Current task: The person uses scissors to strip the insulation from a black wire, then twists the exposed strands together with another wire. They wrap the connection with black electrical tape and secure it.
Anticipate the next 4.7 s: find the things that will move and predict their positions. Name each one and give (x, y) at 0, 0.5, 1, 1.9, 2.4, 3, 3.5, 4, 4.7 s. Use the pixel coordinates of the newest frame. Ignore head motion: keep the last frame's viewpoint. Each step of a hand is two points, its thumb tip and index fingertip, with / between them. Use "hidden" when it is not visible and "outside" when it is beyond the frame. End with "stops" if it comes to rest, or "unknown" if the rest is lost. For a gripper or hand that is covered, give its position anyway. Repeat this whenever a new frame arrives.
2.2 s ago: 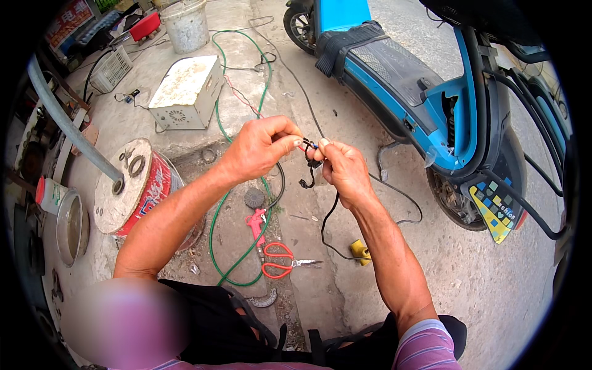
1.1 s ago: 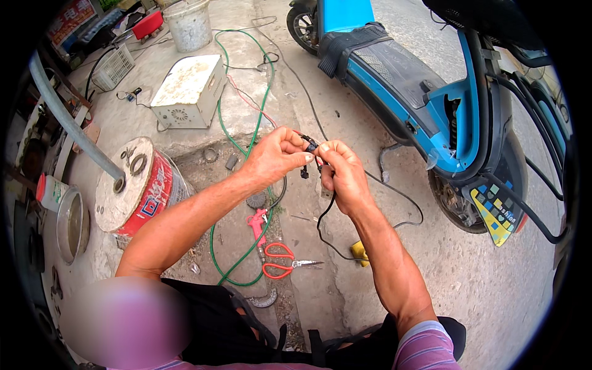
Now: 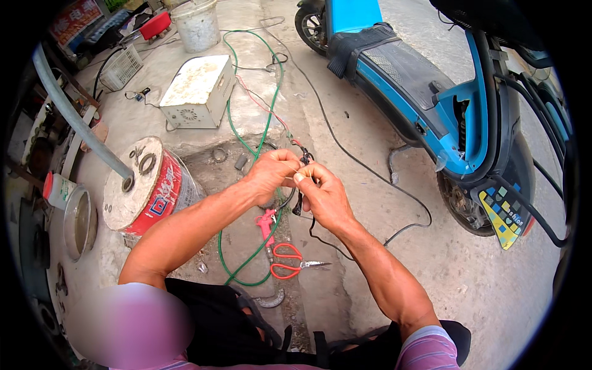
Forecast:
bundle of black and red wires with black tape: (302, 174) (272, 169) (275, 178) (271, 179) (272, 176) (273, 175) (276, 176) (277, 179) (282, 179)
left hand: (300, 167)/(299, 165) (273, 164)/(276, 166) (274, 179)/(271, 182) (261, 180)/(261, 171) (264, 182)/(263, 176) (265, 183)/(264, 176) (268, 190)/(272, 181) (269, 188)/(268, 180) (275, 178)/(273, 178)
right hand: (297, 177)/(298, 184) (274, 175)/(272, 180) (277, 185)/(276, 188) (285, 179)/(289, 186) (282, 175)/(284, 181) (280, 175)/(283, 182) (281, 174)/(277, 177) (280, 177)/(279, 182) (282, 179)/(283, 183)

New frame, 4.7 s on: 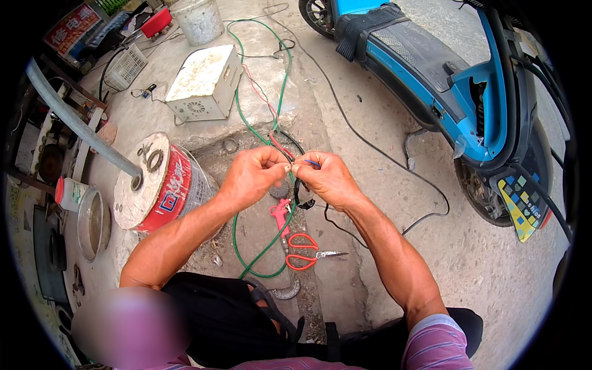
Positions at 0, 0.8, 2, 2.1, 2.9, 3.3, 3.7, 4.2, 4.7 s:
bundle of black and red wires with black tape: (293, 169) (292, 170) (291, 190) (294, 181) (302, 178) (297, 175) (306, 180) (310, 177) (299, 180)
left hand: (285, 168)/(283, 168) (283, 162)/(284, 156) (292, 174)/(290, 179) (297, 163)/(296, 170) (296, 174)/(300, 172) (288, 168)/(290, 156) (293, 173)/(295, 166) (295, 176)/(298, 164) (290, 174)/(288, 170)
right hand: (293, 169)/(295, 173) (297, 177)/(299, 174) (302, 183)/(304, 178) (305, 180)/(308, 174) (309, 175)/(311, 167) (304, 173)/(306, 166) (307, 171)/(305, 179) (311, 161)/(307, 173) (300, 174)/(301, 179)

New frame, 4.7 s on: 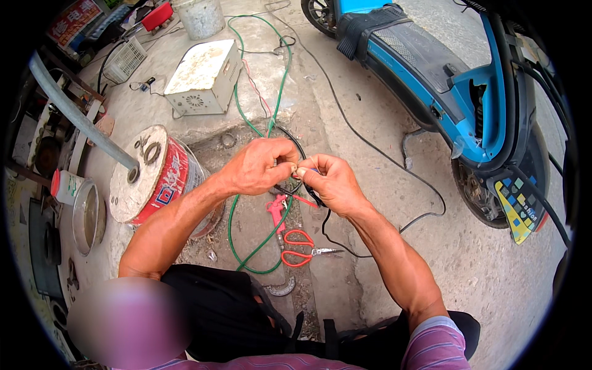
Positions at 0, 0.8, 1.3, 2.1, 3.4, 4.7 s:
bundle of black and red wires with black tape: (298, 176) (307, 175) (295, 174) (307, 167) (307, 162) (307, 170)
left hand: (289, 169)/(287, 165) (292, 167)/(296, 161) (292, 156)/(282, 168) (292, 160)/(290, 166) (300, 166)/(305, 154) (295, 160)/(300, 159)
right hand: (299, 170)/(300, 175) (307, 164)/(305, 169) (300, 172)/(301, 171) (315, 160)/(313, 157) (313, 165)/(315, 156) (317, 167)/(314, 166)

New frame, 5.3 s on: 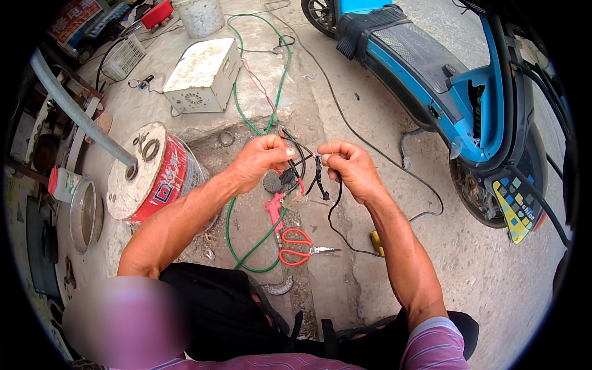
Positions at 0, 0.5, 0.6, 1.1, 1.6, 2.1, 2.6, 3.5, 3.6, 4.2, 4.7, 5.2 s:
left hand: (289, 150)/(284, 155) (288, 159)/(282, 158) (289, 153)/(281, 148) (306, 178)/(301, 179) (296, 171)/(291, 173) (290, 155)/(290, 167) (297, 154)/(301, 170) (298, 172)/(292, 177) (301, 175)/(302, 179) (299, 181)/(297, 174) (305, 178)/(301, 185) (297, 143)/(303, 151)
right hand: (324, 160)/(320, 153) (315, 168)/(309, 168) (316, 165)/(311, 167) (313, 165)/(306, 167) (312, 162)/(308, 165) (305, 172)/(306, 171) (305, 176)/(309, 172) (313, 170)/(309, 171) (316, 170)/(311, 172) (318, 168)/(313, 169) (320, 163)/(317, 162) (308, 180)/(308, 177)

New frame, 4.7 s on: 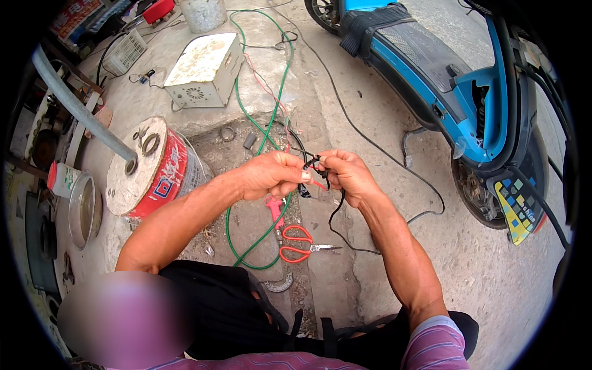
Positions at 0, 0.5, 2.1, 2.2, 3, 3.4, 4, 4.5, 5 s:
bundle of black and red wires with black tape: (314, 166) (302, 172) (304, 170) (305, 170) (305, 158) (295, 152) (303, 166) (308, 168) (315, 166)
left hand: (308, 175)/(303, 182) (300, 139)/(306, 147) (297, 168)/(299, 163) (298, 168)/(300, 162) (302, 163)/(294, 163) (293, 161)/(285, 162) (297, 179)/(290, 174) (296, 169)/(293, 162) (310, 171)/(307, 160)
right hand: (323, 160)/(319, 159) (310, 176)/(311, 174) (311, 172)/(317, 171) (312, 172)/(318, 172) (308, 156)/(314, 160) (304, 157)/(312, 152) (310, 164)/(317, 157) (307, 171)/(317, 168) (313, 169)/(322, 165)

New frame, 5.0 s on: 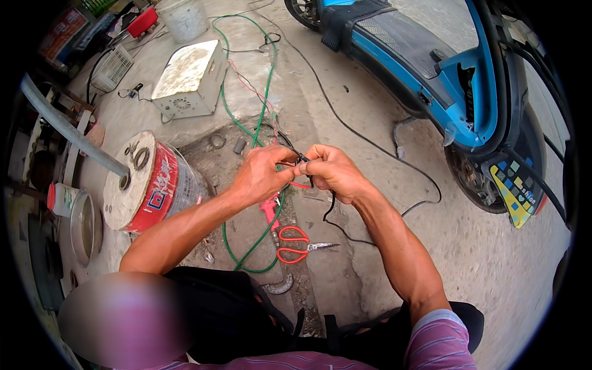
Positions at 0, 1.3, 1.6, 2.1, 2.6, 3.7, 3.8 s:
bundle of black and red wires with black tape: (302, 166) (301, 170) (303, 170) (289, 167) (288, 169) (305, 169) (305, 169)
left hand: (297, 171)/(293, 161) (287, 166)/(289, 158) (289, 165)/(302, 159) (283, 148)/(287, 148) (283, 151)/(275, 161) (293, 173)/(292, 169) (293, 176)/(292, 171)
right hand: (299, 169)/(308, 165) (307, 164)/(312, 167) (310, 158)/(310, 166) (293, 174)/(298, 183) (292, 177)/(292, 168) (307, 157)/(312, 165) (308, 155)/(312, 165)

